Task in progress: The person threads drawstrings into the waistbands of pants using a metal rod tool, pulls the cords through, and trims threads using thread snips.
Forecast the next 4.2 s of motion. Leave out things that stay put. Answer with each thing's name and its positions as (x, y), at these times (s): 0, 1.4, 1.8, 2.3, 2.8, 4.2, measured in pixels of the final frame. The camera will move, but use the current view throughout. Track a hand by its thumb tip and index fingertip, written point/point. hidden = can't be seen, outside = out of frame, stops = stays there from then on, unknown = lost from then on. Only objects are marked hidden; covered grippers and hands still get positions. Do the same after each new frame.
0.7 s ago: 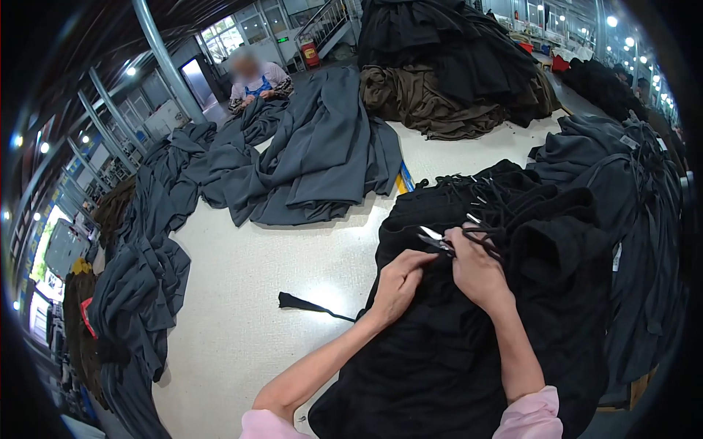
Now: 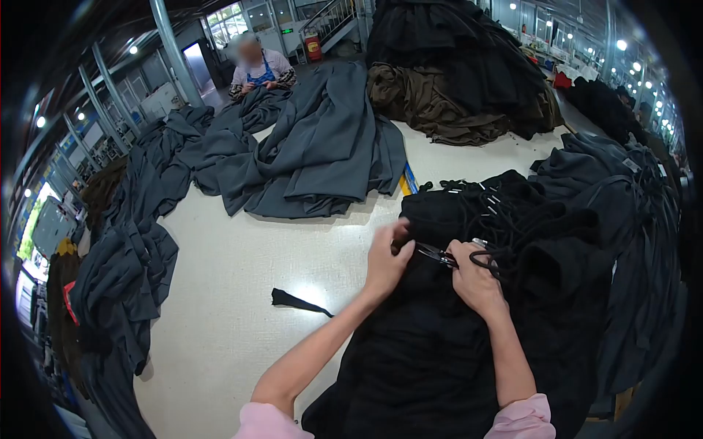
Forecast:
metal thread snips with black cord: (438, 255) (459, 239) (460, 235) (463, 226) (452, 224) (436, 212)
black drawstring pants: (434, 340) (428, 314) (425, 313) (431, 310) (430, 307) (434, 304)
left hand: (409, 244)/(405, 228) (414, 251)/(414, 236) (421, 261)/(432, 248) (436, 244)/(434, 232) (426, 229)/(419, 217) (415, 225)/(412, 219)
right hand: (458, 262)/(455, 255) (465, 251)/(463, 246) (464, 249)/(458, 236) (463, 239)/(464, 236) (458, 238)/(459, 230) (446, 218)/(442, 213)

